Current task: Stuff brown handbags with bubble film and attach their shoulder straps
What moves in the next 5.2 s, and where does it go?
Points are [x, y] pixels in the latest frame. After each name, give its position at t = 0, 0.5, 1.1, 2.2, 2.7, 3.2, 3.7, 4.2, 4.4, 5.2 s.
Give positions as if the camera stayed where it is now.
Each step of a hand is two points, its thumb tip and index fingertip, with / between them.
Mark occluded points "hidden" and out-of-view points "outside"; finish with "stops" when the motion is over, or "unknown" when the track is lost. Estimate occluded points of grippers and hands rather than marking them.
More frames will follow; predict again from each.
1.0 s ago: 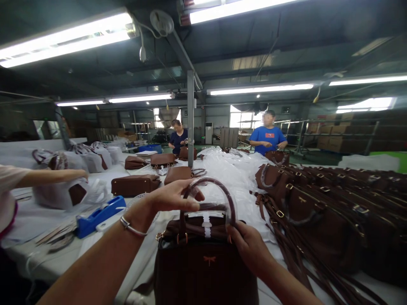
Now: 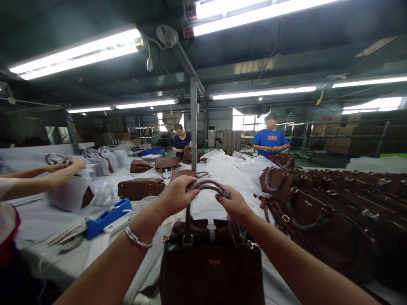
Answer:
brown handbag with shoulder strap: [212, 265] [208, 266] [211, 265] [225, 254] hidden hidden [231, 241] [208, 259] [204, 259] [213, 259]
white paper tag strip: hidden hidden hidden hidden hidden hidden [289, 238] [220, 236] [213, 224] [213, 215]
left hand: [201, 192]/[201, 185] [188, 201]/[187, 207] [185, 208]/[186, 208] unknown
right hand: [217, 196]/[216, 191] [217, 195]/[218, 197] [217, 199]/[215, 194] [219, 193]/[217, 187] [298, 240]/[292, 239] [265, 238]/[267, 237] [280, 216]/[278, 227] [215, 224]/[211, 226] [208, 206]/[205, 205] [218, 219]/[206, 209]

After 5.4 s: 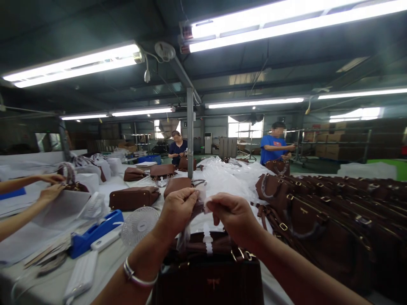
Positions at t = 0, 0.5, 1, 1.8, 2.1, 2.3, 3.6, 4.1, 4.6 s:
brown handbag with shoulder strap: [209, 278] [208, 274] [207, 275] [206, 282] [209, 290] [210, 290] [203, 290] [196, 255] [212, 260]
white paper tag strip: [205, 199] [202, 194] [202, 200] [203, 191] [204, 188] [206, 186] [195, 203] [177, 173] [201, 187]
left hand: [200, 192]/[203, 196] [198, 193]/[199, 193] [199, 187]/[201, 193] [181, 182]/[182, 186] [159, 257]/[164, 249] [156, 269]/[163, 253] unknown
right hand: [206, 205]/[205, 214] [202, 195]/[200, 187] [201, 196]/[202, 196] [227, 225]/[221, 213] [255, 286]/[261, 259] [253, 296]/[257, 265] outside/[255, 277] [232, 248]/[240, 228] [275, 276]/[266, 269]

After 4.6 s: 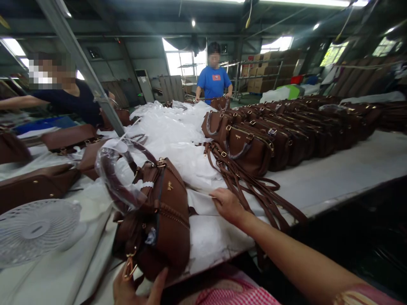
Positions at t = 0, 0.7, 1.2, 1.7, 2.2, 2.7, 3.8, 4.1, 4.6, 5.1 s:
brown handbag with shoulder strap: [155, 220] [155, 232] [147, 243] [147, 243] [148, 250] [146, 250] [144, 252] [144, 249] stops
left hand: [162, 267]/[133, 254] [142, 286]/[133, 266] outside outside [115, 293]/[127, 279] [122, 281]/[133, 268] [119, 286]/[129, 278] [118, 288]/[128, 284] [118, 289]/[126, 289] [119, 290]/[127, 291]
right hand: [215, 200]/[208, 198] [226, 200]/[227, 204] [164, 264]/[169, 277] outside [135, 268]/[137, 276] [129, 278]/[136, 286] [117, 295]/outside [126, 288]/[131, 300] [127, 299]/outside [127, 291]/[138, 298]

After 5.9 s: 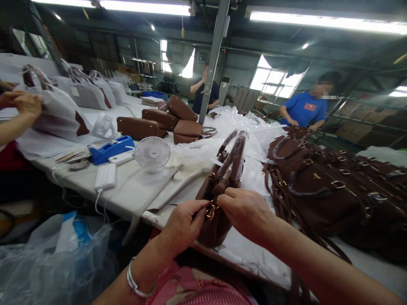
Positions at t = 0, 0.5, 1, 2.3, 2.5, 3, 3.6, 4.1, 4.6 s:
brown handbag with shoulder strap: [216, 203] [218, 202] [219, 199] [217, 201] [221, 201] [230, 200] stops
left hand: [206, 209]/[214, 205] [202, 206]/[206, 213] [207, 208]/[210, 217] [191, 204]/[195, 205] [201, 202]/[206, 201] [219, 207]/[226, 208] [217, 206]/[222, 211] [217, 206]/[222, 211] [217, 206]/[221, 214]
right hand: [223, 204]/[224, 210] [220, 204]/[213, 199] [215, 209]/[212, 214] [234, 204]/[231, 207] [231, 204]/[227, 209] [226, 203]/[223, 209] [227, 203]/[222, 210] [226, 201]/[221, 208] [227, 207]/[223, 214]

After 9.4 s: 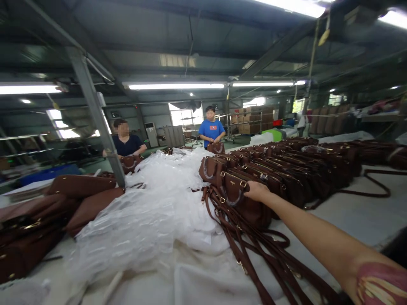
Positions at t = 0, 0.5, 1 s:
brown handbag with wrapped handles: [245, 198] [237, 184] [174, 225]
right hand: [246, 191]/[247, 183] [238, 175]/[242, 171] [196, 230]/[191, 224]

